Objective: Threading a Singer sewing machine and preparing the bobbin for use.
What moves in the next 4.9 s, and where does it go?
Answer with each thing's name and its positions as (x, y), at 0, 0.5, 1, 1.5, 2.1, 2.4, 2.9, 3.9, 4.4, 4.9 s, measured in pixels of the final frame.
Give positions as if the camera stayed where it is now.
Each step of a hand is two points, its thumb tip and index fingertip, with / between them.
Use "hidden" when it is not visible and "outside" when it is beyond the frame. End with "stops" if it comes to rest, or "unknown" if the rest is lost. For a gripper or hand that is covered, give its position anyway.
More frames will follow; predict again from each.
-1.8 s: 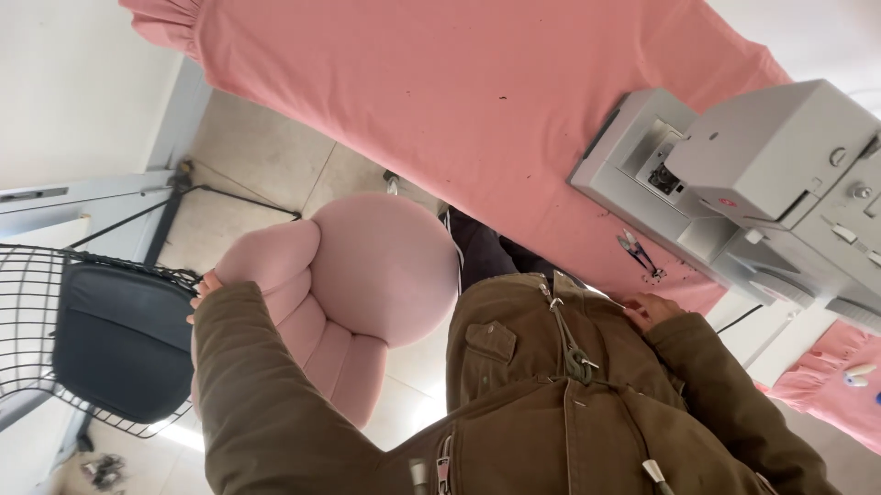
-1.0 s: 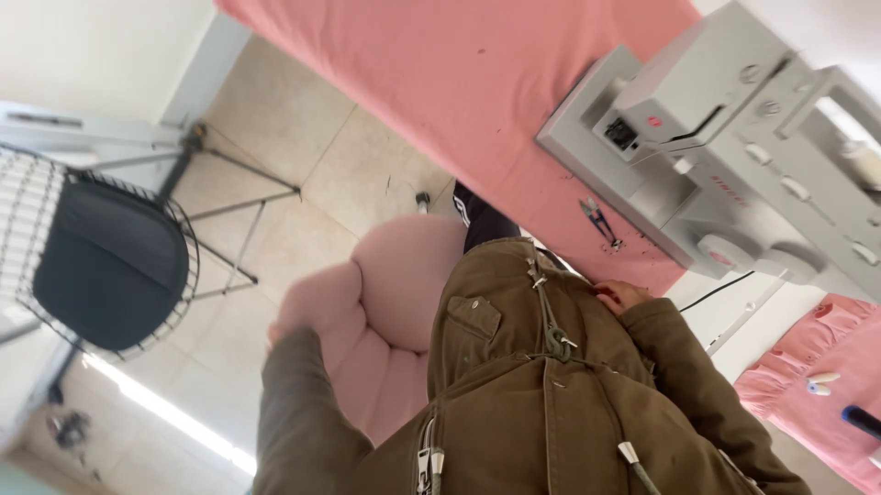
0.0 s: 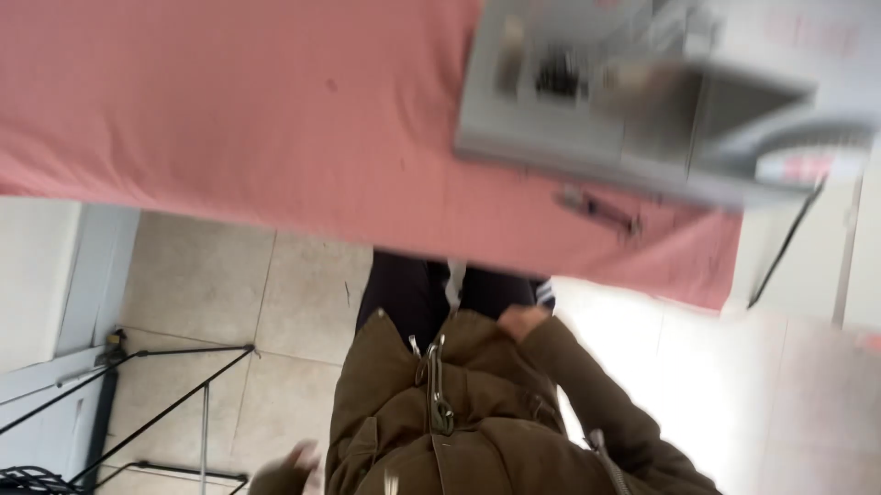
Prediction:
left hand: (339, 260)/(337, 237) (381, 322)/(394, 308) (474, 409)/(491, 410) (553, 229)/(571, 186) (586, 75)/(578, 68) (515, 44)/(511, 39) (620, 129)/(635, 99) (526, 76)/(533, 49) (569, 104)/(567, 61) (570, 97)/(571, 89)
right hand: (498, 366)/(500, 339) (639, 327)/(629, 311) (739, 365)/(747, 348) outside outside outside outside outside outside (692, 200)/(707, 151)

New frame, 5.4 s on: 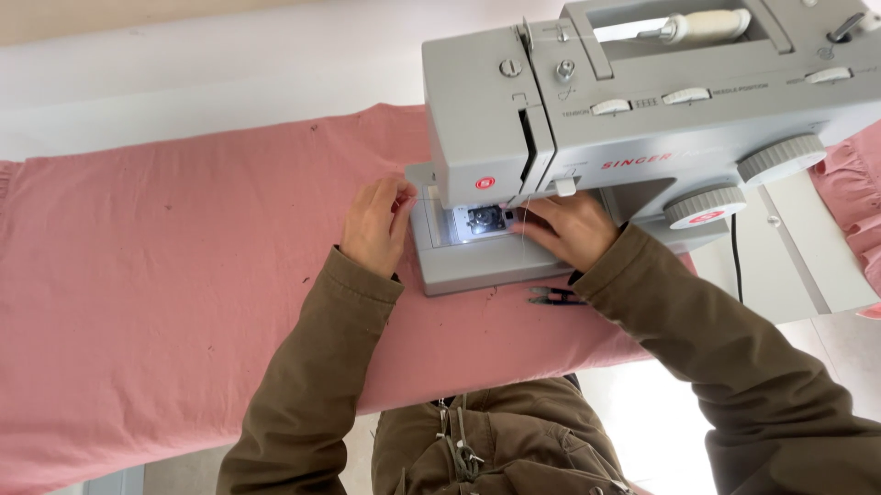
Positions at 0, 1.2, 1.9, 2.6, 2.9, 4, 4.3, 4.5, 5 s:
small bobbin with dark thread: (483, 219) (497, 231) (481, 272) (312, 401) (289, 279) (327, 267) stops
clear plastic bobbin cover: (486, 219) hidden (546, 212) stops
white sewing thread: (524, 241) hidden hidden hidden (523, 219) (482, 240) (491, 238) (483, 222) (557, 184)
left hand: (411, 200)/(408, 191) (381, 202)/(374, 184) (470, 303)/(487, 259) (304, 420)/(323, 390) (292, 288)/(297, 262) (477, 221)/(488, 222) (478, 218)/(487, 219) (463, 225)/(472, 223) (523, 188)/(534, 174)
right hand: (519, 225)/(511, 212) (496, 235)/(506, 223) (488, 281)/(497, 271) (541, 274)/(545, 227) (519, 233)/(507, 220) (475, 258)/(468, 254) (481, 281)/(482, 262) (729, 243)/(731, 224) (873, 59)/(799, 53)

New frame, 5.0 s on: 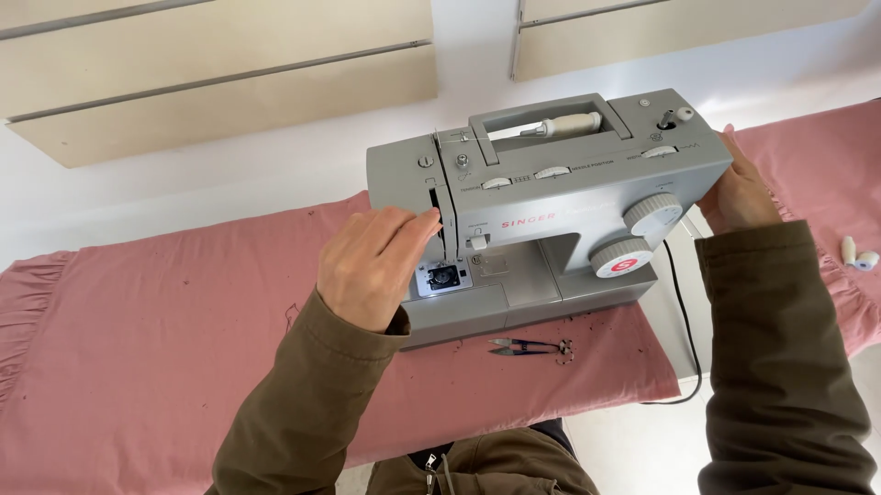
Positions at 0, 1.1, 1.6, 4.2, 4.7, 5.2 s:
white sewing thread: (440, 220) (460, 289) (463, 268) hidden (419, 360) (426, 362)
left hand: (430, 228)/(430, 216) (456, 309)/(453, 309) (450, 327)/(444, 306) unknown
right hand: (725, 135)/(677, 134) (479, 274)/(476, 253) (466, 262)/(460, 260) (431, 297)/(435, 297) (424, 349)/(400, 330) (443, 358)/(430, 344)

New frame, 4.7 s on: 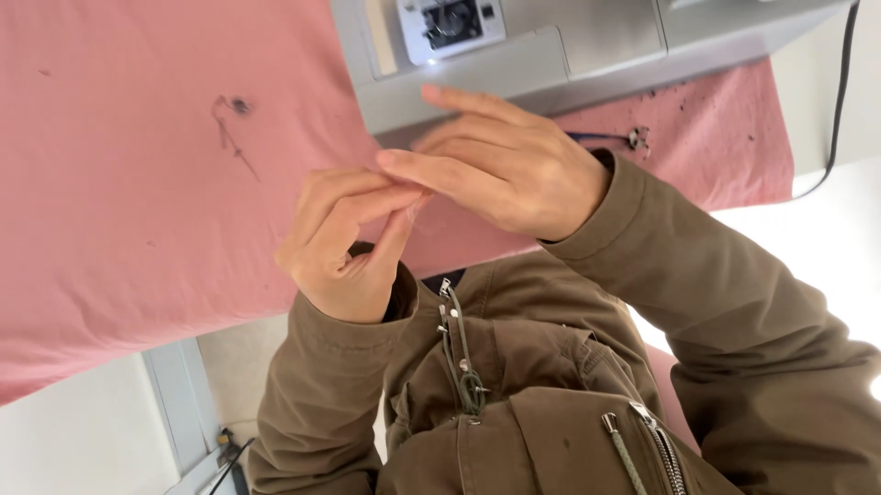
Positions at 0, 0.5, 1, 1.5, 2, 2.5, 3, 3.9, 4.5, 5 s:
dark blue thread snips: (606, 138) (606, 138) (606, 138) (553, 153) (444, 265) (520, 229) (641, 147) (706, 151) stops
white sewing thread: (424, 190) (434, 189) (474, 168) (455, 164) (457, 168) (471, 123) (471, 123) (636, 50) hidden hidden
left hand: (423, 196)/(411, 184) (400, 218)/(379, 210) (409, 228)/(396, 211) (408, 236)/(391, 235) (406, 242)/(395, 231) (371, 222)/(352, 201) (463, 220)/(450, 213) (425, 241)/(412, 229) (410, 247)/(399, 226) (415, 254)/(401, 228)
right hand: (432, 179)/(388, 152) (462, 186)/(442, 169) (427, 252)/(393, 190) (565, 170)/(564, 137) (457, 241)/(438, 281) (512, 254)/(501, 224) (631, 174)/(623, 128) (600, 87)/(608, 78) (465, 10)/(485, 18) outside

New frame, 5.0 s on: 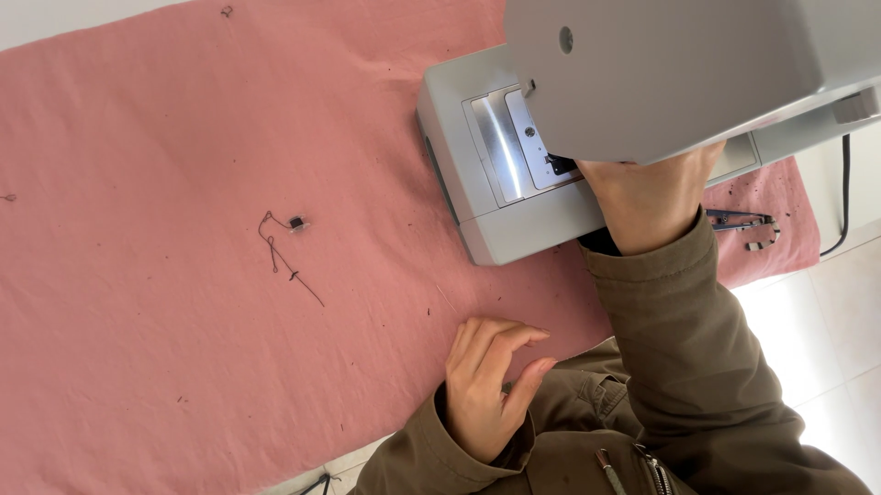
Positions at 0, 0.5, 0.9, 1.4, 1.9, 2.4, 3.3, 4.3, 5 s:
left hand: (549, 359)/(536, 335) (551, 357)/(536, 334) (550, 358)/(536, 337) (537, 406)/(536, 346) (581, 128)/(573, 85) (592, 117)/(583, 79) (541, 105)/(548, 93) (633, 167)/(657, 140) (528, 45)/(534, 42)
right hand: (589, 95)/(601, 68) (581, 97)/(601, 69) (590, 96)/(608, 71) (601, 120)/(624, 126) (623, 126)/(640, 155) (718, 118)/(718, 109) (643, 98)/(673, 106) (708, 87)/(709, 86) (737, 145)/(736, 122)

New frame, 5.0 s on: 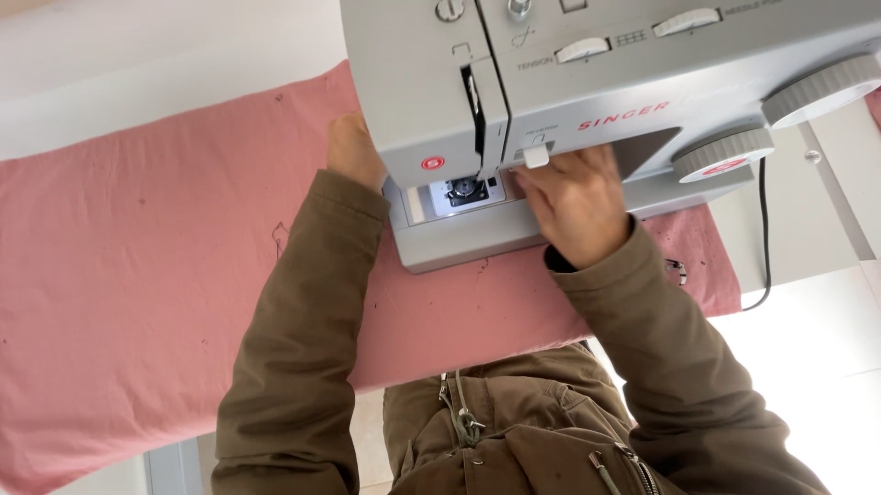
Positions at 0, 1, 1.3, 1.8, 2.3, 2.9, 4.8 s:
small bobbin with dark thread: hidden (303, 216) (413, 270) (541, 336) (639, 359) (760, 466) hidden
left hand: (404, 127)/(410, 124) (305, 228)/(300, 213) (392, 283)/(397, 264) (523, 358)/(518, 331) (432, 367)/(441, 351) (717, 483)/(729, 475) unknown
right hand: (527, 186)/(514, 171) (489, 317)/(471, 285) (476, 318)/(469, 285) (537, 352)/(545, 325) (632, 380)/(644, 370) (739, 477)/(772, 457) outside

